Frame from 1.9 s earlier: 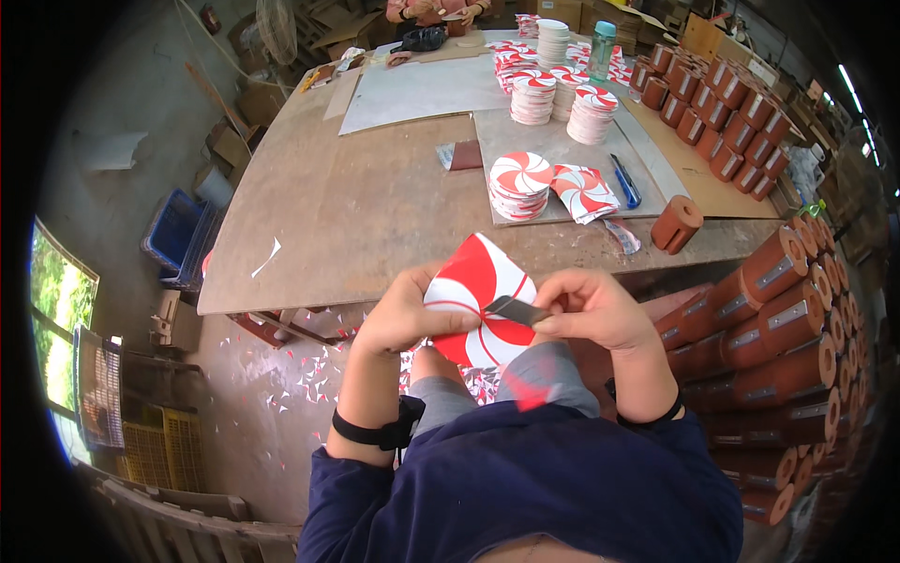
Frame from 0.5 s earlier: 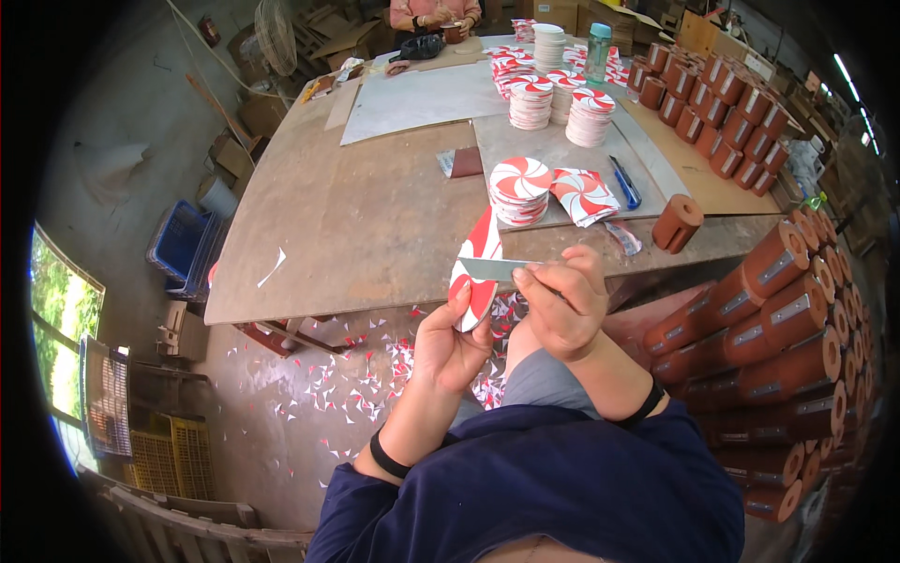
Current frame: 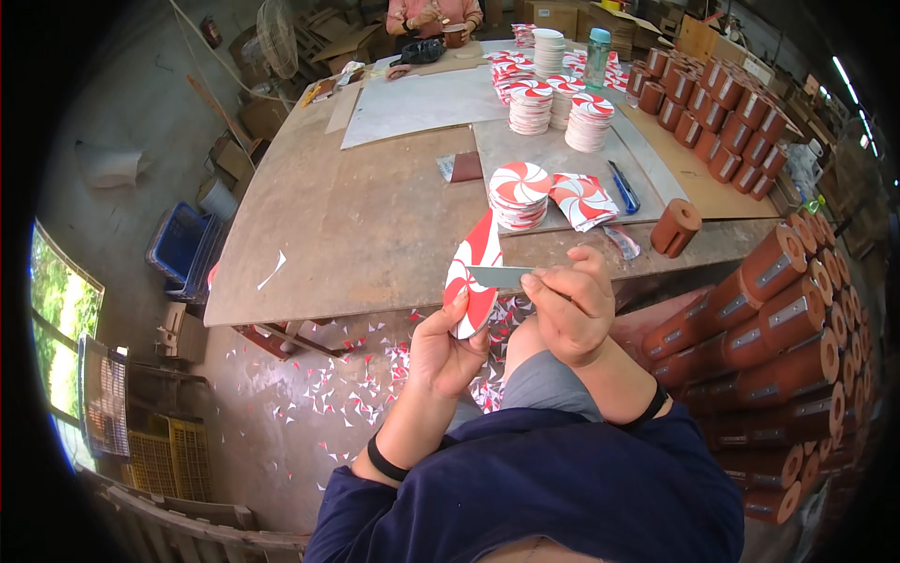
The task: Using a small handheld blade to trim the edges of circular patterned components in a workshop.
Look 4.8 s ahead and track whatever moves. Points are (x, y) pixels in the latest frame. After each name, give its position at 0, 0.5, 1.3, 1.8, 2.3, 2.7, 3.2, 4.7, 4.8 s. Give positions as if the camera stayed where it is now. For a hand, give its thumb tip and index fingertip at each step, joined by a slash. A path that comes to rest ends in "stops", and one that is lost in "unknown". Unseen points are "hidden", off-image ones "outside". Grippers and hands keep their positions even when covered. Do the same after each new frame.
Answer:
small flat metal blade: (502, 277) (523, 238) (508, 285) (517, 277) (523, 268) (558, 224) (532, 299) (516, 282) (525, 280)
red and white swirl disc: (474, 277) (476, 285) (479, 289) (483, 295) (492, 304) (501, 351) (476, 309) (492, 339) (490, 337)
left hand: (455, 299)/(468, 286) (457, 305)/(473, 288) (458, 309)/(479, 282) (467, 311)/(482, 280) (474, 319)/(489, 285) (482, 367)/(492, 304) (459, 312)/(475, 278) (473, 334)/(496, 295) (477, 330)/(491, 294)
right hand: (540, 287)/(530, 283) (556, 254)/(548, 249) (549, 290)/(542, 285) (553, 286)/(546, 281) (557, 277)/(551, 276) (566, 248)/(571, 244) (561, 298)/(560, 298) (552, 290)/(546, 290) (554, 291)/(549, 284)

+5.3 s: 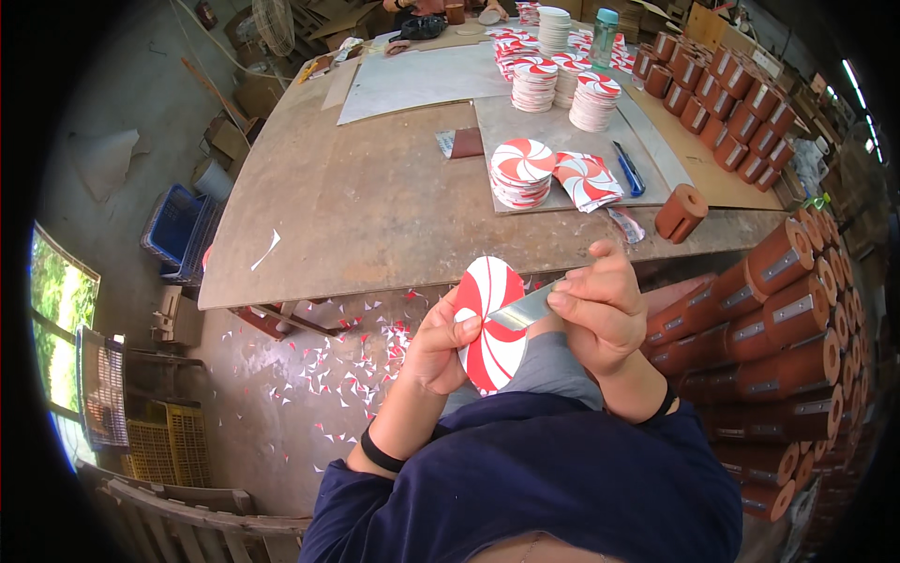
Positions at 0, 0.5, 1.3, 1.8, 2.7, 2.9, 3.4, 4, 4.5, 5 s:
small flat metal blade: (527, 308) (537, 309) (566, 231) (564, 248) (555, 274) (524, 299) (518, 323) (577, 237) (575, 231) (568, 247)
red and white swirl disc: (489, 324) (496, 341) (485, 292) (475, 272) (476, 310) (485, 326) (486, 342) (468, 289) (449, 241) (453, 256)
left hand: (476, 323)/(493, 275) (482, 344)/(494, 290) (488, 302)/(468, 270) (452, 261)/(441, 239) (455, 288)/(472, 263) (467, 304)/(483, 273) (471, 319)/(484, 292) (447, 273)/(442, 237) (426, 254)/(430, 221) (434, 261)/(445, 230)
right hand: (555, 301)/(554, 303) (568, 293)/(566, 297) (569, 258)/(572, 242) (571, 279)/(572, 261) (578, 271)/(581, 260) (561, 295)/(555, 292) (548, 319)/(539, 315) (586, 256)/(593, 250) (579, 258)/(587, 243) (573, 276)/(579, 260)

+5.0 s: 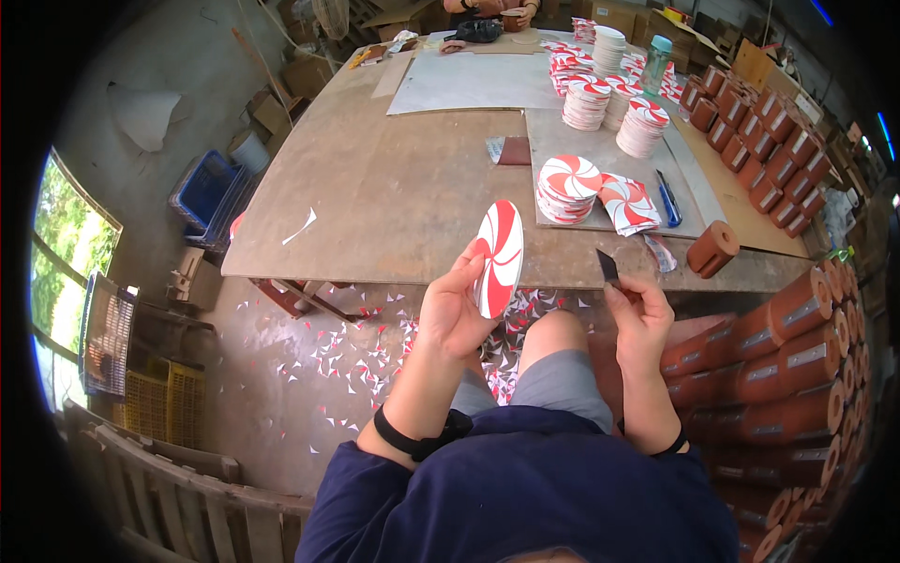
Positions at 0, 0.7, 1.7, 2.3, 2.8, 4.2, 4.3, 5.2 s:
small flat metal blade: (607, 266) (608, 270) (618, 328) (620, 312) (625, 317) (640, 328) (639, 325) (655, 326)
red and white swirl disc: (498, 259) (503, 253) (537, 168) (572, 170) (580, 171) (572, 175) stops
red and white swirl square-edged piece: (627, 201) (627, 201) (627, 201) (627, 201) (627, 201) (619, 203) (617, 202) (629, 178)
left hand: (479, 261)/(492, 233) (481, 260)/(495, 248) (513, 164)/(500, 147) (584, 193)/(559, 150) (588, 201)/(567, 157) (605, 215)/(594, 225) (602, 214)/(593, 224) (620, 197)/(627, 191)
right hand: (608, 295)/(616, 280) (608, 298)/(616, 287) (617, 342)/(620, 333) (621, 327)/(624, 318) (631, 330)/(633, 324) (645, 345)/(649, 338) (645, 345)/(648, 338) (648, 339)/(652, 327)

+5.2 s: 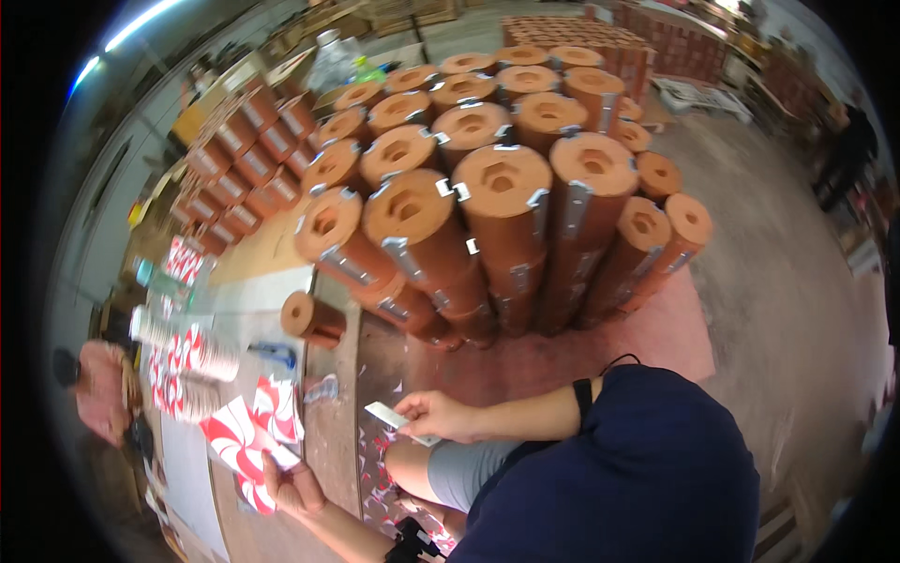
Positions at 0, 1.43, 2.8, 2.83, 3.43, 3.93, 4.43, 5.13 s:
small flat metal blade: (391, 418) outside outside outside (335, 543) outside outside (352, 562)
red and white swirl square-edged piece: (246, 442) outside outside outside outside outside outside outside
left hand: (264, 457)/(258, 442) outside outside/(349, 555) outside/(348, 555) outside outside outside outside
right hand: (404, 431)/(393, 418) outside (370, 556)/outside (368, 555)/outside (354, 530)/(341, 543) (365, 555)/outside (365, 557)/outside (361, 545)/outside

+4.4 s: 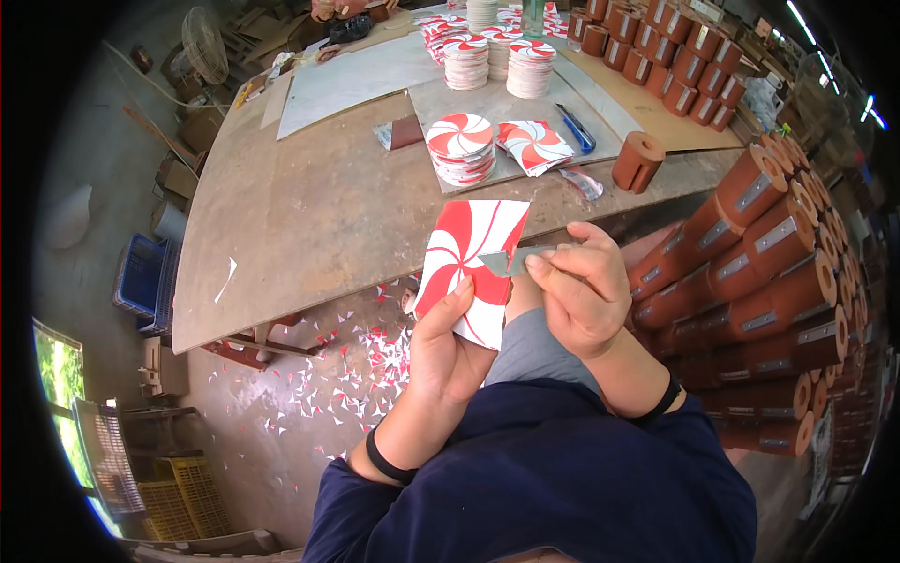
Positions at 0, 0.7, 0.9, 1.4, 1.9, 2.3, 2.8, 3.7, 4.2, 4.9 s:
small flat metal blade: (512, 262) (531, 258) (530, 256) (508, 255) (544, 209) (518, 262) (539, 274) (546, 273) (562, 234) (564, 305)
red and white swirl square-edged piece: (470, 269) (479, 277) (480, 278) (484, 281) (477, 279) (479, 280) (483, 282) (491, 290) (497, 301) (483, 280)
left hand: (461, 281)/(478, 255) (479, 300)/(480, 261) (481, 300)/(480, 262) (467, 295)/(484, 266) (459, 294)/(482, 274) (465, 295)/(488, 276) (486, 311)/(486, 262) (488, 318)/(498, 266) (485, 319)/(505, 278) (491, 307)/(476, 260)
right hand: (538, 272)/(532, 263) (560, 263)/(552, 260) (557, 263)/(551, 258) (549, 269)/(542, 264) (573, 234)/(572, 218) (552, 278)/(549, 262) (572, 277)/(568, 268) (575, 271)/(571, 268) (582, 244)/(582, 234) (576, 310)/(580, 303)

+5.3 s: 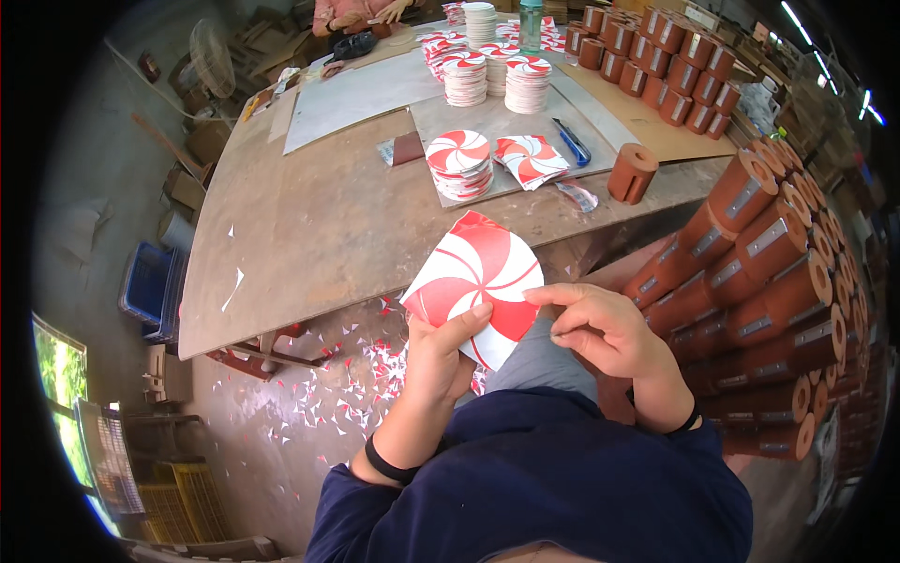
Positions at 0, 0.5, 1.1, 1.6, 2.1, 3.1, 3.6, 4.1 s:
small flat metal blade: (566, 292) (583, 272) (601, 248) (523, 281) (515, 275) (521, 255) (514, 271) (485, 283)
red and white swirl square-edged piece: (477, 289) (467, 286) (469, 290) (494, 294) (482, 268) (460, 264) (471, 264) (477, 265)
left hand: (486, 308)/(476, 273) (476, 305)/(465, 268) (472, 313)/(478, 265) (500, 319)/(487, 282) (465, 283)/(457, 258) (450, 269)/(453, 251) (451, 274)/(465, 262) (459, 284)/(471, 269)
right hand: (563, 338)/(564, 331) (559, 338)/(555, 335) (603, 271)/(610, 262) (550, 299)/(543, 283) (526, 288)/(520, 275) (533, 281)/(532, 266) (537, 289)/(533, 280) (514, 307)/(503, 297)

